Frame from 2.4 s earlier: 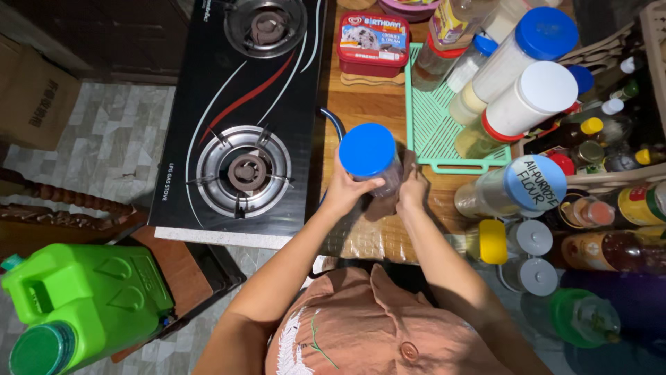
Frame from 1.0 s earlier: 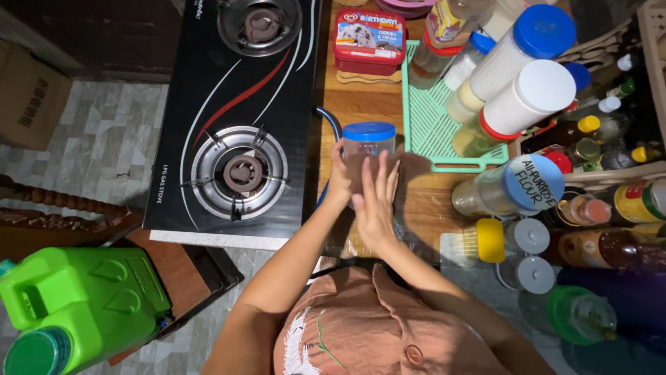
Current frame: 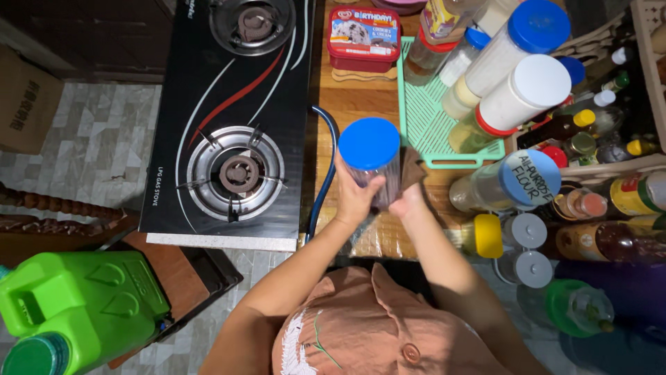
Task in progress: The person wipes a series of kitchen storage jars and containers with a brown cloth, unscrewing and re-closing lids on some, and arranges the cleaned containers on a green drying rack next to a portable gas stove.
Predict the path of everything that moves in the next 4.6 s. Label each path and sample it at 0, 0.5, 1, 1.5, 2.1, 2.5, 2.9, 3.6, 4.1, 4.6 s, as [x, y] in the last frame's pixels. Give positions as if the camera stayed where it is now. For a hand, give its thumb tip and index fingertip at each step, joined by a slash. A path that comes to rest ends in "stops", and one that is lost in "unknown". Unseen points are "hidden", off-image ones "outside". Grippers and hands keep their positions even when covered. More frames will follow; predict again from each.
clear plastic jar with sachets inside: [377, 177] [368, 192] [374, 193] [375, 186] [379, 183] [381, 187] [377, 178] [377, 179] [380, 181] [382, 187]
round blue jar lid: [369, 144] [374, 179] [378, 180] [377, 174] [382, 171] [383, 176] [364, 140] [331, 163] [384, 169] [387, 174]
brown cloth: [410, 172] [388, 228] stops
left hand: [386, 180]/[344, 140] [383, 209]/[352, 164] [393, 207]/[397, 157] [398, 177]/[364, 150] [390, 185]/[360, 145] [380, 204]/[389, 139] [364, 137]/[363, 129] [302, 158]/[339, 152] [401, 191]/[385, 151] [400, 197]/[393, 152]
right hand: [404, 155]/[380, 150] [396, 207]/[412, 173] [365, 212]/[380, 175] [370, 193]/[381, 185] [372, 199]/[391, 169] [369, 201]/[395, 167] [367, 203]/[396, 164] [365, 205]/[394, 162] [370, 199]/[387, 174] [379, 201]/[393, 171]

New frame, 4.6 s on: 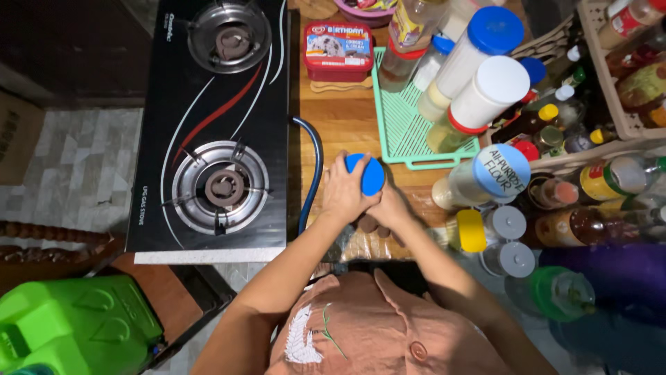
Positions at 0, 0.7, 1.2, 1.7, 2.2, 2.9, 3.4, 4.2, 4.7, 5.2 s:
clear plastic jar with sachets inside: [362, 187] [360, 190] [358, 193] [364, 192] [365, 190] [366, 193] [367, 193] [366, 193] [367, 189] [419, 133]
round blue jar lid: [364, 174] [362, 179] [362, 182] [368, 180] [369, 178] [372, 181] [373, 181] [371, 180] [373, 178] [433, 118]
left hand: [379, 195]/[368, 152] [354, 166]/[353, 164] [363, 214]/[341, 164] [363, 209]/[354, 163] [366, 209]/[354, 163] [367, 211]/[354, 166] [370, 212]/[355, 167] [370, 209]/[355, 165] [364, 201]/[358, 162] [423, 152]/[408, 99]
right hand: [360, 201]/[371, 171] [381, 174]/[381, 173] [377, 202]/[381, 162] [369, 203]/[384, 159] [362, 209]/[380, 157] [368, 180]/[395, 151] [368, 207]/[392, 160] [362, 210]/[375, 151] [361, 201]/[394, 156] [406, 168]/[438, 147]

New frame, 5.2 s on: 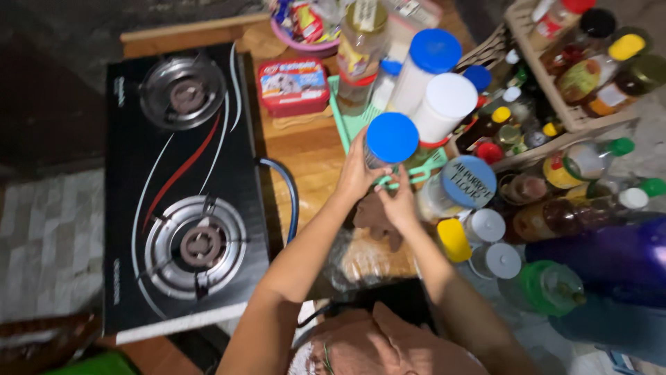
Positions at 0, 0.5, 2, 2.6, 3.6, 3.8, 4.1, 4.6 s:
brown cloth: [377, 218] [377, 218] [318, 195] [336, 214] [333, 193] [352, 185] [370, 182] [369, 199]
glass cocoa powder jar: [361, 47] [361, 47] [332, 232] [318, 210] [326, 187] [339, 190] [333, 183] [350, 184]
gold lid labelled cocoa powder: [365, 15] [365, 15] [329, 223] [314, 197] [321, 171] [331, 170] [316, 170] [321, 166]
left hand: [389, 171]/[364, 125] [357, 143]/[359, 111] [335, 244]/[310, 210] [330, 220]/[296, 203] [339, 210]/[316, 185] [345, 206]/[311, 187] [346, 200]/[301, 192] [350, 202]/[321, 192]
right hand: [377, 188]/[403, 163] [363, 178]/[366, 173] [318, 202]/[316, 191] [344, 206]/[346, 198] [336, 212]/[348, 180] [359, 166]/[353, 159] [366, 190]/[352, 180] [365, 182]/[342, 177]

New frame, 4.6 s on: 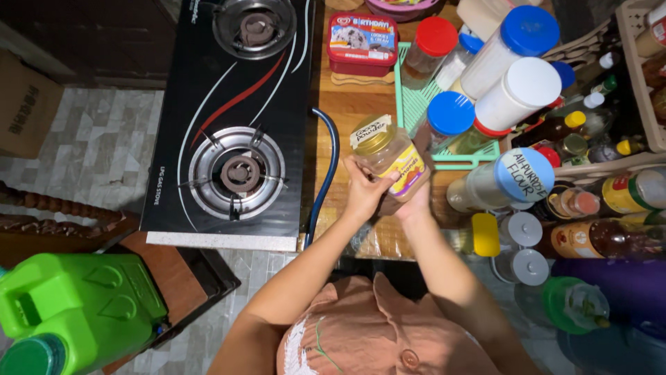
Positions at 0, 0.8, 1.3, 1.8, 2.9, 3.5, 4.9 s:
brown cloth: [414, 177] [431, 159] [382, 159] [403, 133] [433, 172] [403, 189] [380, 217]
glass cocoa powder jar: [392, 161] [387, 176] [375, 151] [387, 182] [396, 187] [377, 193] [374, 193]
gold lid labelled cocoa powder: [371, 133] [403, 144] [379, 121] [392, 146] [401, 158] [381, 181] [377, 180]
left hand: [395, 174]/[368, 158] [376, 173]/[370, 155] [362, 159]/[346, 142] [377, 185]/[372, 161] [390, 198]/[380, 160] [348, 160]/[373, 159] [388, 199]/[390, 157]
right hand: [414, 159]/[392, 149] [420, 172]/[416, 162] [371, 182]/[378, 158] [415, 133]/[412, 136] [436, 150]/[420, 142] [409, 175]/[404, 166] [363, 206]/[385, 165]

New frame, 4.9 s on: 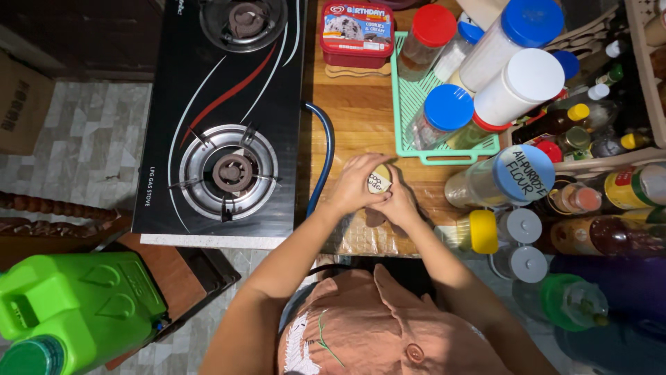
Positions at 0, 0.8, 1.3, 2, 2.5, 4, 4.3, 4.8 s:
brown cloth: [376, 217] [376, 217] [376, 217] [376, 217] [376, 217] [376, 217] [376, 217] [558, 315]
glass cocoa powder jar: [375, 191] [372, 188] [371, 187] [384, 177] [383, 174] [394, 192] [430, 210] [468, 235]
gold lid labelled cocoa powder: [377, 179] [374, 174] [374, 175] [333, 159] [338, 160] [396, 177] [433, 198] [468, 227]
clear container with yellow lid: [470, 233] [470, 233] [470, 233] [470, 233] [470, 233] [470, 233] [470, 233] [498, 244]
left hand: [388, 198]/[391, 155] [363, 192]/[347, 170] [368, 202]/[355, 159] [305, 154]/[346, 157] [310, 155]/[352, 156] [414, 188]/[398, 147] [437, 220]/[444, 164] [458, 255]/[470, 202]
right hand: [364, 204]/[386, 162] [359, 200]/[384, 163] [363, 197]/[387, 162] [371, 202]/[401, 156] [372, 199]/[403, 152] [384, 215]/[400, 176] [403, 229]/[433, 198] [490, 261]/[527, 257]

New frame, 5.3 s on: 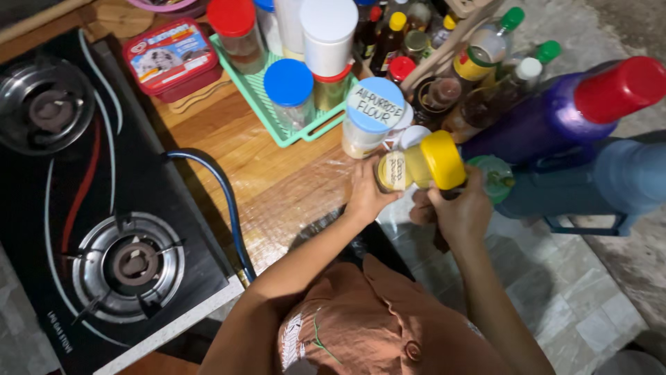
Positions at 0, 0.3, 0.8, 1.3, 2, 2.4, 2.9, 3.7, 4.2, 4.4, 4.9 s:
brown cloth: [429, 217] [422, 199] [356, 218] [223, 77] [181, 30] [182, 99] [263, 189] [186, 208] [249, 176] [258, 203] [264, 200]
glass cocoa powder jar: [387, 179] [391, 172] hidden hidden hidden hidden [356, 180] stops
clear container with yellow lid: [433, 164] [416, 154] stops
red-lidded jar of brown powder: [238, 36] [238, 36] [238, 36] [243, 31] [238, 33] [236, 80] [272, 187] [266, 196] [273, 184] [269, 177] [261, 165]
left hand: [400, 195]/[376, 155] [405, 185]/[375, 149] [333, 159]/[315, 141] [221, 57]/[205, 49] [206, 61]/[191, 51] [220, 100]/[170, 53] [265, 200]/[227, 177] [268, 208]/[247, 187] [267, 204]/[227, 180] [272, 199]/[227, 178] [268, 188]/[197, 167]
right hand: [430, 187]/[458, 168] [411, 175]/[440, 157] [361, 182]/[372, 163] [219, 42]/[251, 12] [200, 24]/outside [200, 95]/[219, 20] [247, 215]/[269, 169] [223, 185]/[209, 168] [269, 154]/[258, 158] [282, 161]/[269, 158] [255, 156]/[244, 158]

